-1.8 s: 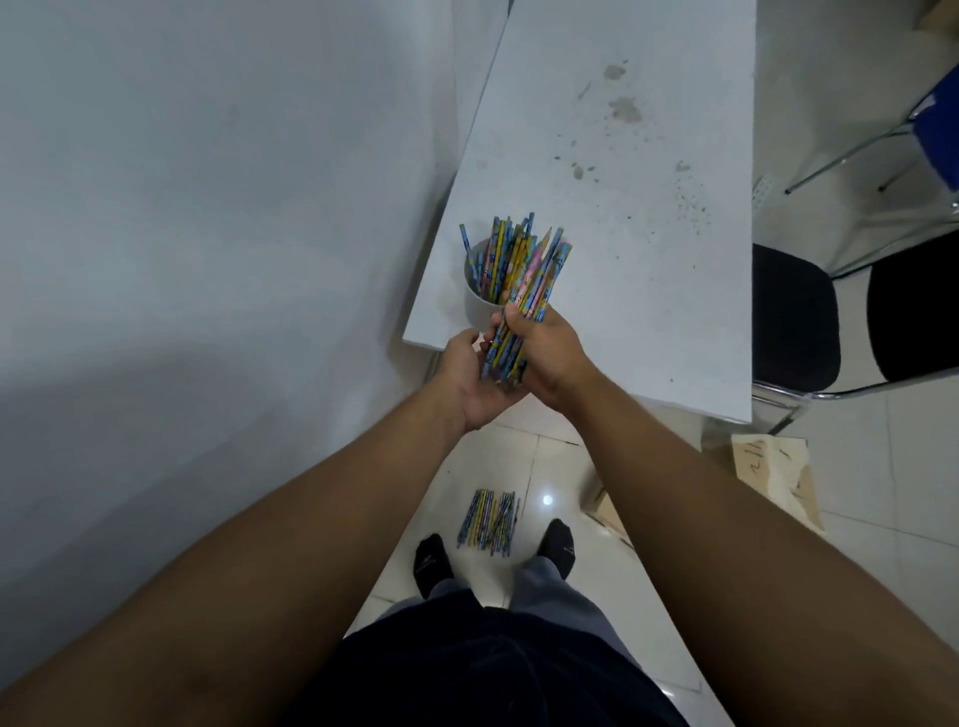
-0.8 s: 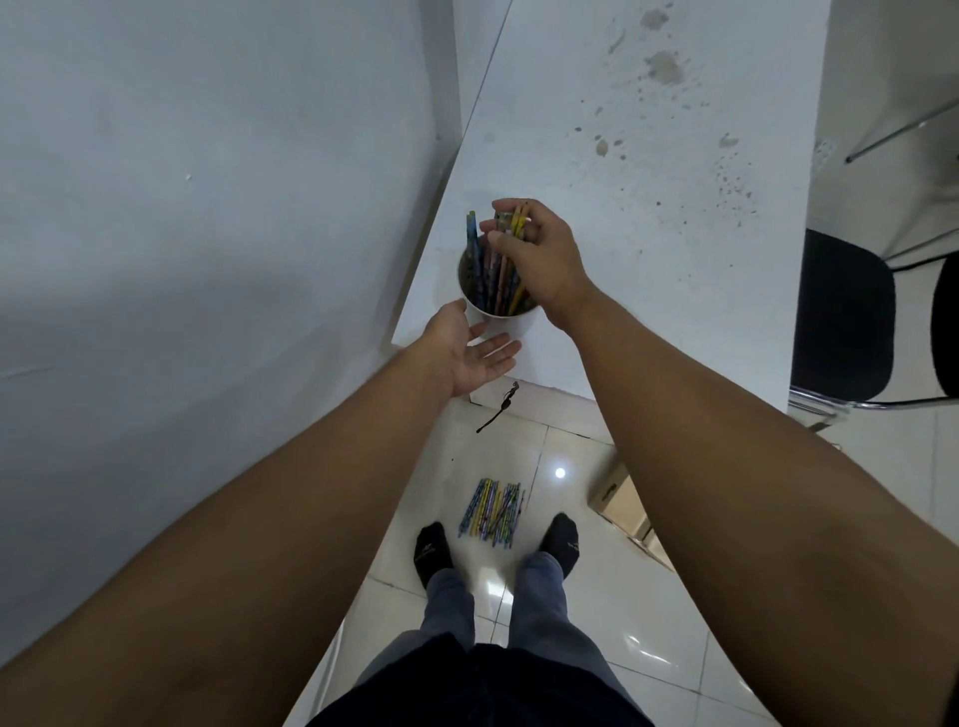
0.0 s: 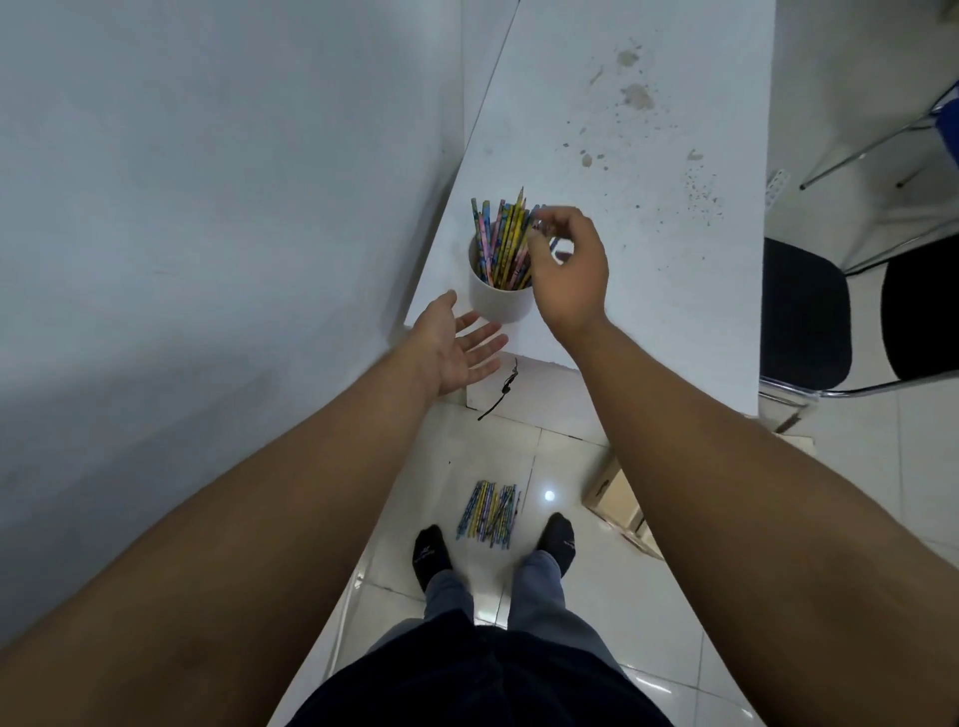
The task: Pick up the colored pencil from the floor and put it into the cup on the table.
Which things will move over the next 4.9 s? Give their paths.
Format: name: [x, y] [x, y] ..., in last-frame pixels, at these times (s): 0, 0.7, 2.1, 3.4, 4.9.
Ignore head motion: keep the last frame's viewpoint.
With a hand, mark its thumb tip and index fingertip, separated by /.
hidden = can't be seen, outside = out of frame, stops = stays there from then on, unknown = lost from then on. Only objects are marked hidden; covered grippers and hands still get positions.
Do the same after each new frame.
left hand: [458, 295]/[485, 316] [442, 473]/[450, 483] [458, 535]/[457, 538] [489, 504]/[474, 486] [488, 506]/[475, 503]
right hand: [538, 238]/[537, 222] [556, 486]/[565, 467] [519, 547]/[521, 537] [514, 506]/[529, 511] [513, 496]/[513, 502]

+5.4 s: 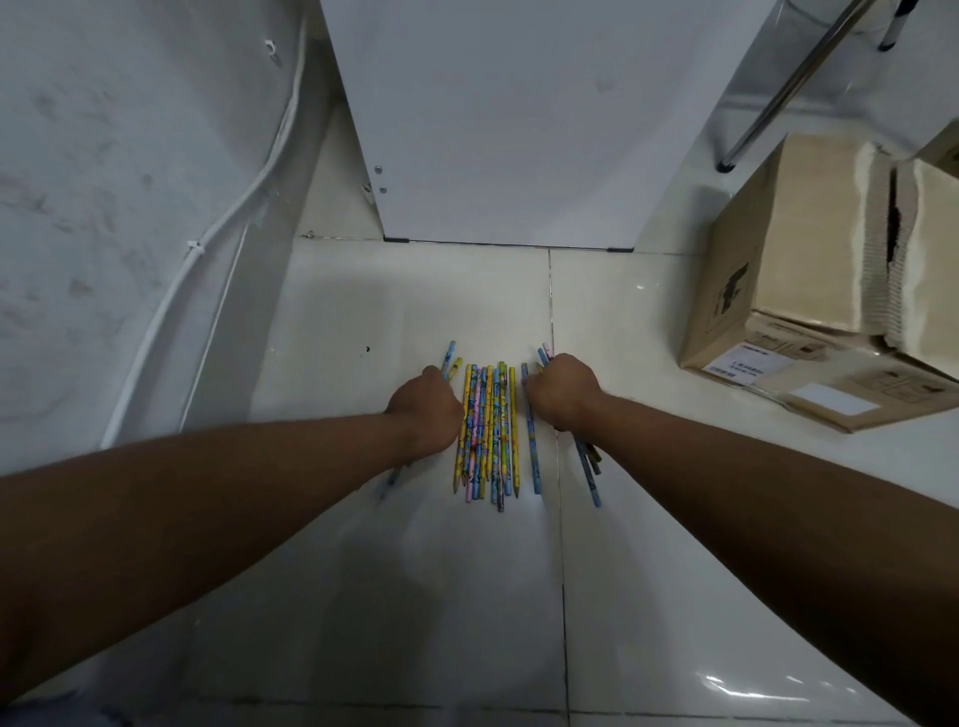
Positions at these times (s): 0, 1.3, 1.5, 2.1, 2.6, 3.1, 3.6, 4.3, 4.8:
bunch of colored pencils: [566, 424] [544, 403] [510, 396] [501, 358] [626, 93] hidden hidden hidden hidden
left hand: [445, 393]/[434, 392] [488, 356]/[482, 387] [506, 344]/[503, 379] [504, 350]/[489, 358] [653, 104]/[654, 94] unknown
right hand: [527, 381]/[538, 392] [521, 330]/[523, 351] [498, 308]/[492, 359] [473, 296]/[468, 341] [539, 13]/[574, 89] unknown

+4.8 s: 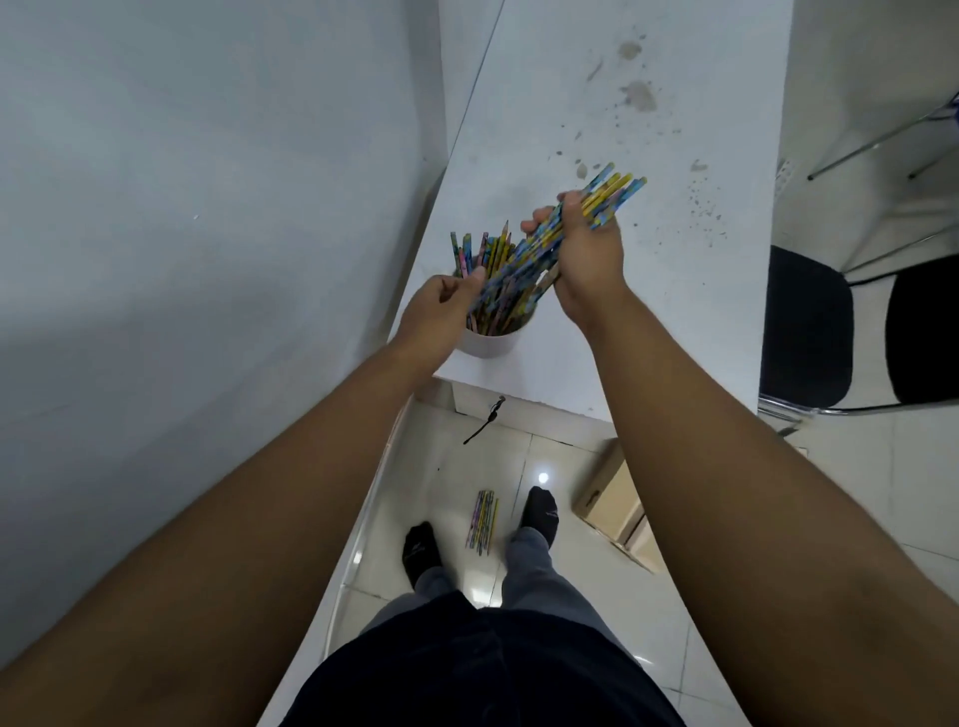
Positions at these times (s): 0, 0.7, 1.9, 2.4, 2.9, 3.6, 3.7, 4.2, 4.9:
bunch of colored pencils: [554, 240] [501, 264] [493, 290] hidden hidden hidden hidden hidden hidden
left hand: [482, 265]/[477, 296] [459, 286]/[461, 294] [428, 361]/[429, 373] [433, 511]/[433, 518] [446, 645]/[450, 643] [443, 568]/[443, 574] [442, 556]/[442, 560] [472, 522]/[469, 525] [472, 499]/[464, 498]
right hand: [569, 203]/[555, 212] [487, 207]/[485, 199] [519, 356]/[531, 329] [546, 533]/[564, 502] [569, 658]/[586, 625] [517, 578]/[529, 564] [512, 566]/[523, 554] [503, 524]/[508, 517] [493, 494]/[500, 493]

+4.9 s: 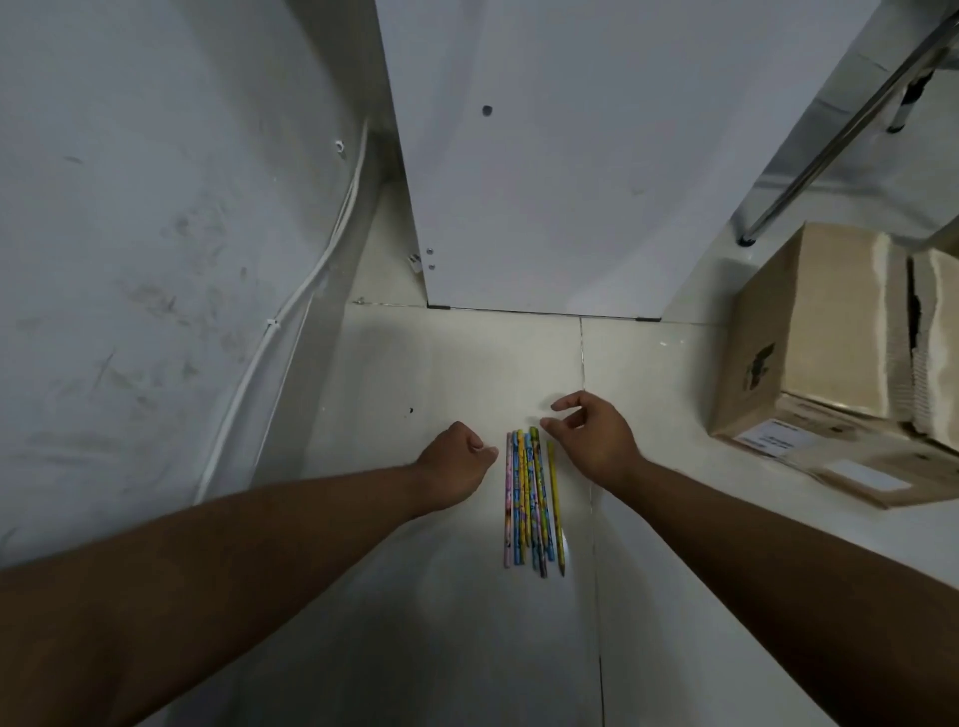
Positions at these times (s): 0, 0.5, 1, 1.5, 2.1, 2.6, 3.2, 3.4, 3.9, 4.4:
small bunch of colored pencils: [532, 499] [532, 499] [535, 498] [528, 496] [528, 494] [532, 492] [542, 491] [543, 494] [552, 491] [572, 458]
left hand: [495, 446]/[478, 451] [514, 439]/[486, 459] [532, 480]/[499, 481] [513, 472]/[504, 473] [520, 477]/[495, 468] [500, 445]/[491, 466] [519, 486]/[493, 462] [529, 503]/[492, 477] [515, 505]/[499, 500] [524, 441]/[515, 453]
right hand: [540, 418]/[553, 413] [543, 460]/[564, 465] [535, 485]/[566, 482] [567, 451]/[567, 464] [541, 454]/[554, 471] [526, 474]/[557, 475] [551, 441]/[558, 465] [538, 457]/[562, 469] [548, 458]/[569, 467] [579, 412]/[569, 443]

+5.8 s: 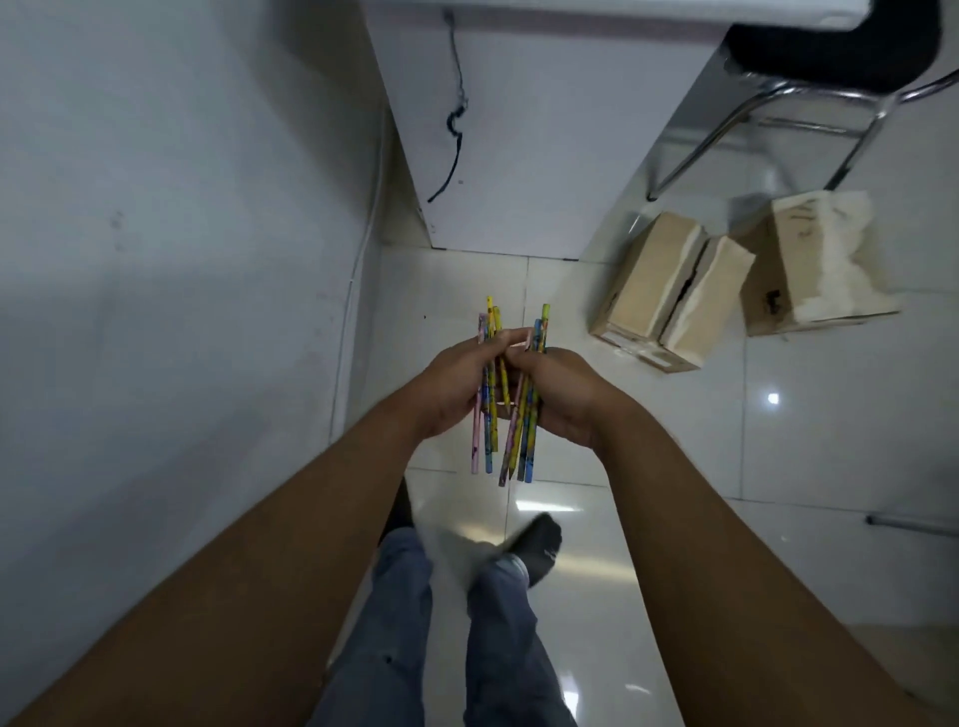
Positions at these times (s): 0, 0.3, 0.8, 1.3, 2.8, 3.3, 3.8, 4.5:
small bunch of colored pencils: [509, 393] [552, 424] [607, 333] outside outside outside hidden hidden
left hand: [505, 334]/[532, 335] [553, 327]/[590, 330] [632, 147]/[690, 195] outside outside outside outside outside
right hand: [511, 352]/[489, 365] [545, 364]/[504, 387] [559, 257]/[503, 288] outside outside outside outside outside

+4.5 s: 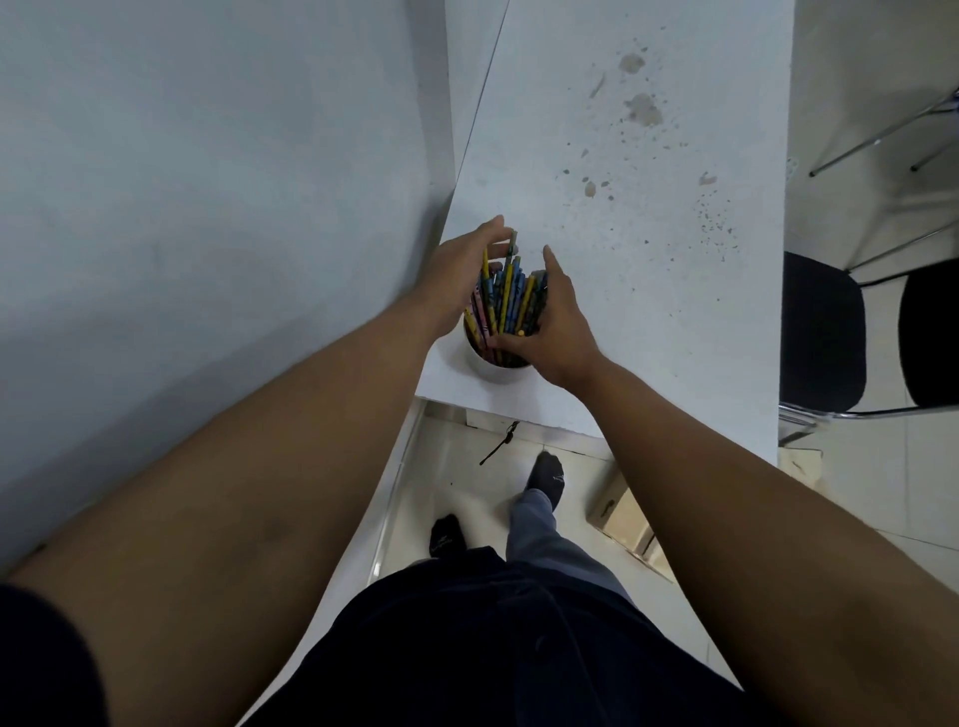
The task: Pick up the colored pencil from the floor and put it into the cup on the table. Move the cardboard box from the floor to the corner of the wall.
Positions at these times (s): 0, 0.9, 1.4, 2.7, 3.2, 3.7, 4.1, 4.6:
left hand: [505, 222]/[518, 242] [463, 269]/[488, 260] [468, 250]/[474, 257] [685, 632]/[664, 604] [723, 716]/[712, 692] [753, 720]/[742, 697] [791, 636]/[776, 618] [709, 543]/[701, 532]
right hand: [488, 343]/[545, 253] [507, 306]/[535, 259] [519, 329]/[575, 261] [823, 644]/[853, 587] outside/[923, 703] outside/[957, 696] [906, 639]/[919, 602] [777, 564]/[795, 546]

